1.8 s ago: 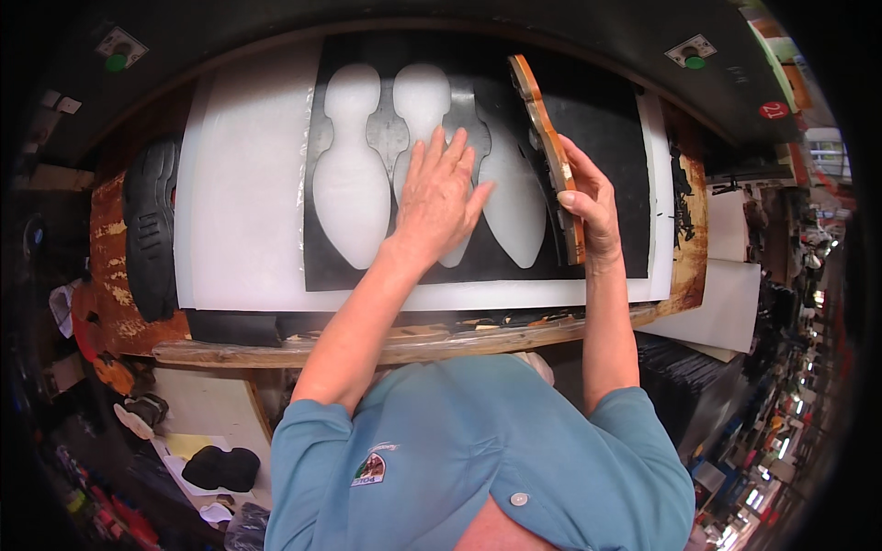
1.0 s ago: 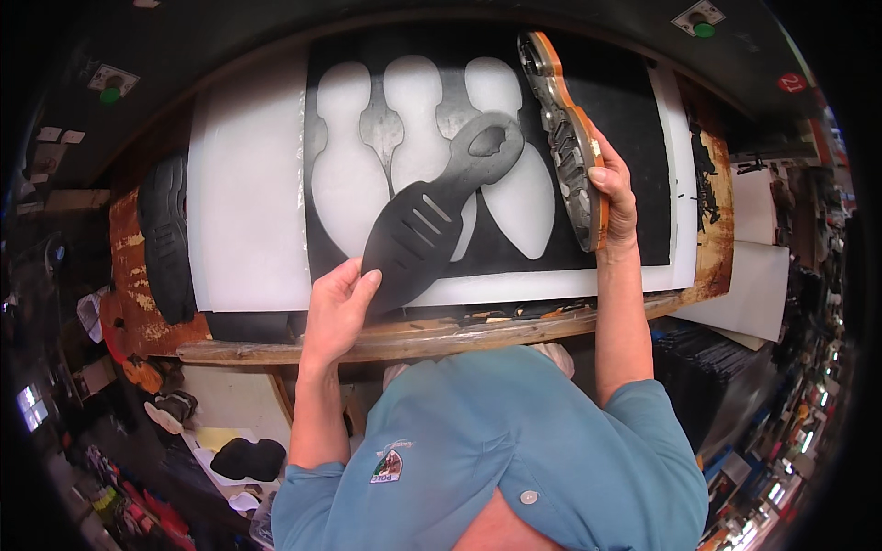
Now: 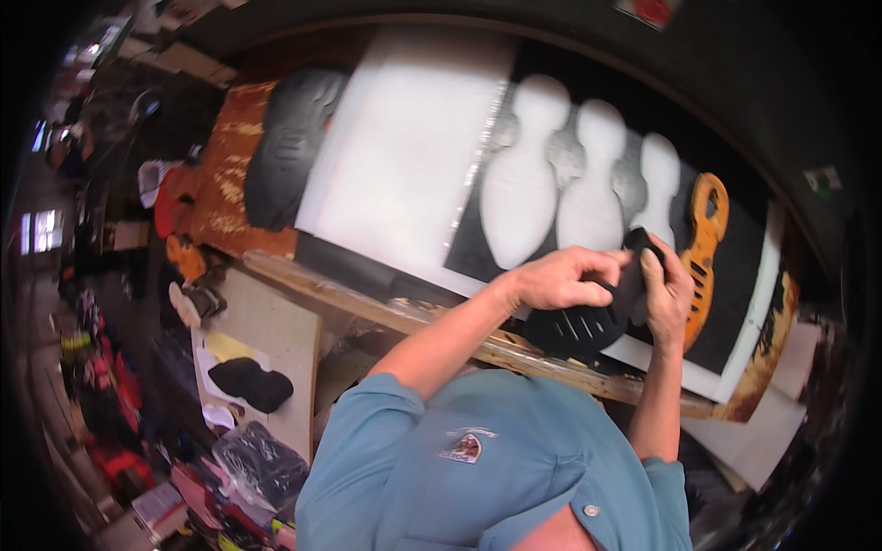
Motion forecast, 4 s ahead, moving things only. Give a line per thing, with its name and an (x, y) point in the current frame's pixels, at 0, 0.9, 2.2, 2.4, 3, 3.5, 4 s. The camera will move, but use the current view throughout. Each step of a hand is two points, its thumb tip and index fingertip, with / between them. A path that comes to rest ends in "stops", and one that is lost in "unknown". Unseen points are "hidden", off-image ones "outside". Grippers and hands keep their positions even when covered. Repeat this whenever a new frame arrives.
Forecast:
orange sole-shaped cutting die: (700, 255) (693, 268) (684, 246) (676, 253) hidden hidden (669, 268)
sliding wooden press table with white cutting board: (531, 200) (531, 200) (577, 238) (575, 246) (618, 265) (620, 268) (589, 287)
black slotted rubber sole: (595, 306) (299, 141) hidden hidden hidden hidden hidden
left hand: (606, 303)/(602, 292) (328, 128)/(316, 112) (559, 351)/(573, 341) (550, 344)/(549, 346) (578, 288)/(562, 291) (575, 280)/(554, 283) (551, 322)/(532, 326)
right hand: (649, 251)/(643, 236) (691, 310)/(719, 284) (662, 275)/(693, 251) (692, 258)/(701, 249) (742, 338)/(735, 346) (702, 342)/(699, 352) (692, 367)/(684, 372)

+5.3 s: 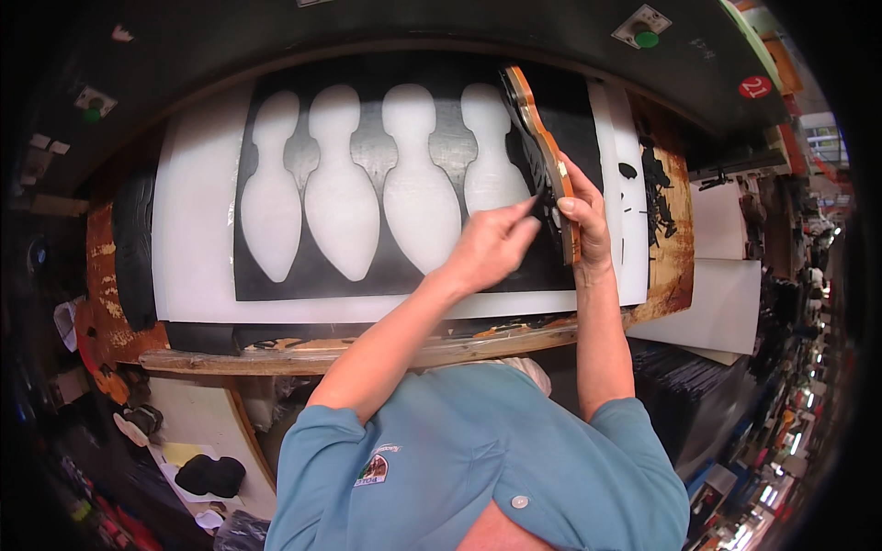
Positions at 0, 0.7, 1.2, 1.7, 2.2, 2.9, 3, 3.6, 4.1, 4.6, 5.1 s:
orange sole-shaped cutting die: (544, 161) (555, 161) (565, 169) (555, 165) (554, 191) (553, 202) (553, 203) (552, 212) (556, 174) (568, 169) (593, 171)
sliding wooden press table with white cutting board: (393, 200) (393, 200) (393, 200) (410, 219) (410, 242) (418, 225) (416, 225) (407, 213) (393, 217) (394, 203) (394, 203)
black slotted rubber sole: (531, 172) (276, 182) (135, 240) (139, 248) stops
left hand: (534, 226)/(532, 195) (236, 243)/(228, 227) (150, 249)/(135, 241) (396, 317)/(402, 305) (423, 329)/(419, 333) (418, 304)/(398, 317) (418, 303)/(397, 315) (423, 315)/(403, 327) (457, 332)/(440, 338) (521, 189)/(522, 160) (593, 232)/(575, 211)
right hand: (564, 202)/(548, 154) (582, 201)/(558, 156) (546, 230)/(567, 183) (543, 222)/(570, 179) (591, 207)/(602, 196) (571, 282)/(575, 292) (571, 281)/(575, 292) (580, 285)/(580, 291) (533, 221)/(574, 172) (560, 220)/(578, 167) (609, 208)/(591, 163)

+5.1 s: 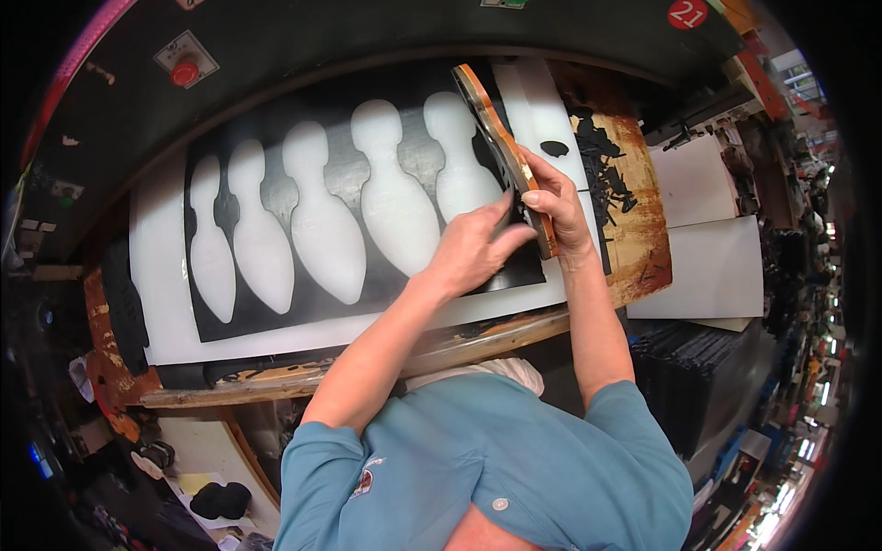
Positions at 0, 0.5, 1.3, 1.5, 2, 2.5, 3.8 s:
orange sole-shaped cutting die: (507, 158) (546, 159) (582, 153) (561, 158) (525, 167) stops
black slotted rubber sole: (493, 165) (409, 189) (428, 197) (432, 197) (431, 194) (384, 196) (390, 257)
left hand: (520, 226)/(503, 205) (423, 225)/(429, 217) (447, 238)/(450, 229) (448, 241)/(452, 232) (449, 239)/(451, 232) (375, 219)/(383, 231) (372, 275)/(371, 224)
right hand: (529, 196)/(511, 149) (586, 183)/(546, 147) (607, 156)/(578, 138) (546, 187)/(569, 152) (567, 179)/(569, 164) (460, 253)/(468, 198) (394, 197)/(392, 170)

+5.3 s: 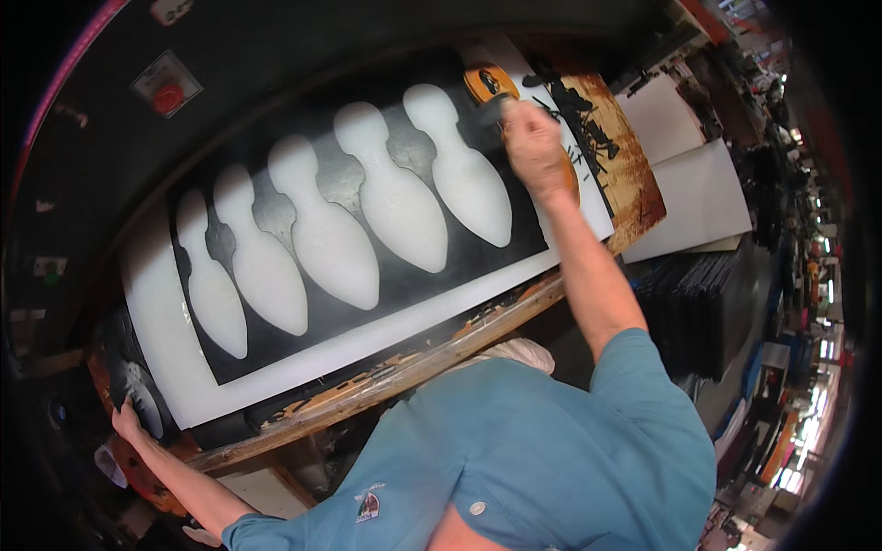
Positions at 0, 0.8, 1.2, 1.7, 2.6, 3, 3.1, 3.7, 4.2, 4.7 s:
orange sole-shaped cutting die: (513, 121) (516, 133) (622, 91) (554, 111) (455, 157) (449, 170) stops
large black rubber sheet: (331, 220) (331, 220) (337, 202) (336, 204) (367, 242) (369, 243) (371, 243) (378, 240) (380, 224) (380, 224)
left hand: (125, 394)/(121, 397) (409, 281)/(386, 233) (426, 307)/(404, 252) (422, 298)/(414, 271) (501, 390)/(488, 395) (503, 364)/(498, 355) (509, 370)/(504, 360) (274, 284)/(260, 270) stops
right hand: (508, 107)/(510, 130) (523, 191)/(531, 135) (676, 133)/(609, 88) (557, 126)/(555, 108) (476, 216)/(475, 153) (485, 211)/(484, 163) (487, 207)/(482, 170) (471, 199)/(477, 189) (482, 178)/(483, 173) (486, 196)/(492, 146)

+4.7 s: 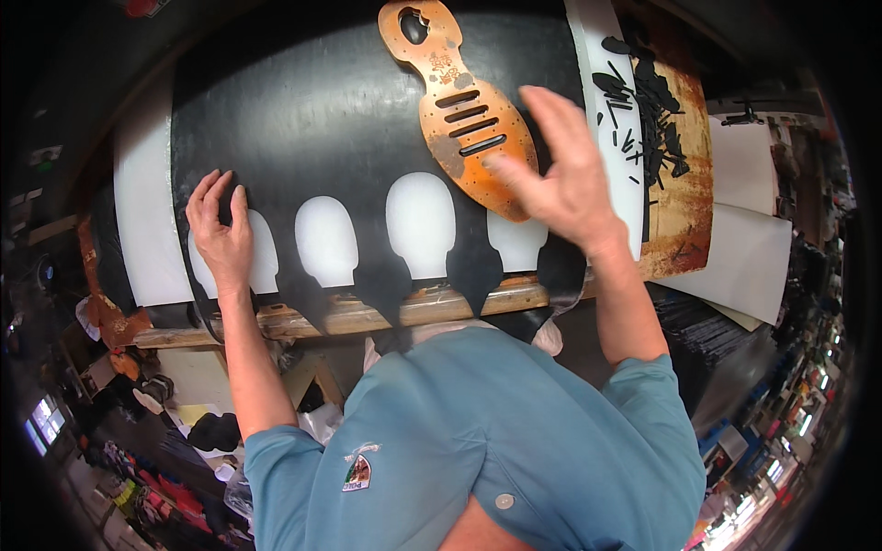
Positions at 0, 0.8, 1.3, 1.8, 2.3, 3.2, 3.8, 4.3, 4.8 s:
orange sole-shaped cutting die: (463, 110) (742, 127) (612, 110) (506, 119) (543, 128) (239, 135) (193, 148) (200, 188) (200, 188)
sliding wooden press table with white cutting board: (379, 165) (379, 165) (379, 165) (379, 165) (379, 165) (379, 165) (379, 165) (349, 173) (344, 193)
left hand: (238, 191)/(229, 174) (236, 190)/(228, 173) (236, 189)/(227, 172) (232, 189)/(225, 174) (240, 184)/(215, 165) (218, 237)/(197, 208) (220, 241)/(193, 208) (257, 313)/(257, 311) (265, 278)/(259, 283)
right hand: (497, 156)/(528, 98) (785, 208)/(722, 86) (605, 137)/(626, 99) (503, 198)/(537, 120) (555, 198)/(558, 115) (269, 219)/(276, 134) (212, 202)/(210, 148) (275, 227)/(266, 188) (692, 87)/(657, 83)

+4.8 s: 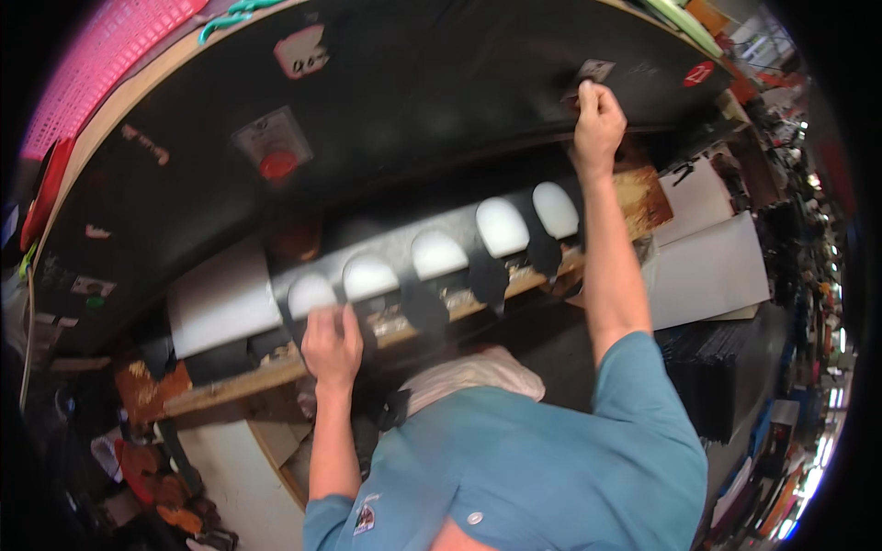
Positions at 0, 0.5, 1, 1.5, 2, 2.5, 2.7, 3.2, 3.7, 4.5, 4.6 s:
orange sole-shaped cutting die: (294, 231) (294, 231) (294, 231) (294, 231) (296, 177) (329, 160) (339, 157) (340, 159) (355, 184) (360, 191) (360, 191)
sliding wooden press table with white cutting board: (379, 282) (381, 269) (369, 256) (365, 257) (357, 237) stops
black slotted rubber sole: hidden hidden hidden hidden hidden (332, 171) (330, 193) (261, 229) (273, 256) (277, 252) (214, 261)
small black oval rubber scrap: hidden hidden hidden hidden hidden hidden hidden (265, 169) (268, 194) (343, 139) (404, 125)
left hand: (346, 308)/(341, 313) (350, 297)/(340, 306) (357, 296)/(342, 300) (361, 314)/(352, 306) (314, 269)/(298, 242) (380, 222)/(359, 204) (314, 232)/(327, 231) (246, 277)/(246, 270) (248, 267)/(255, 254) (257, 252)/(264, 239) (202, 264)/(204, 251)
right hand: (591, 83)/(579, 93) (497, 254)/(507, 260) (503, 249)/(511, 254) (368, 226)/(371, 184) (316, 233)/(317, 179) (358, 183)/(352, 160) (366, 169)/(354, 159) (373, 170)/(358, 161) (371, 221)/(362, 176) (345, 119)/(337, 134) (413, 102)/(400, 113)

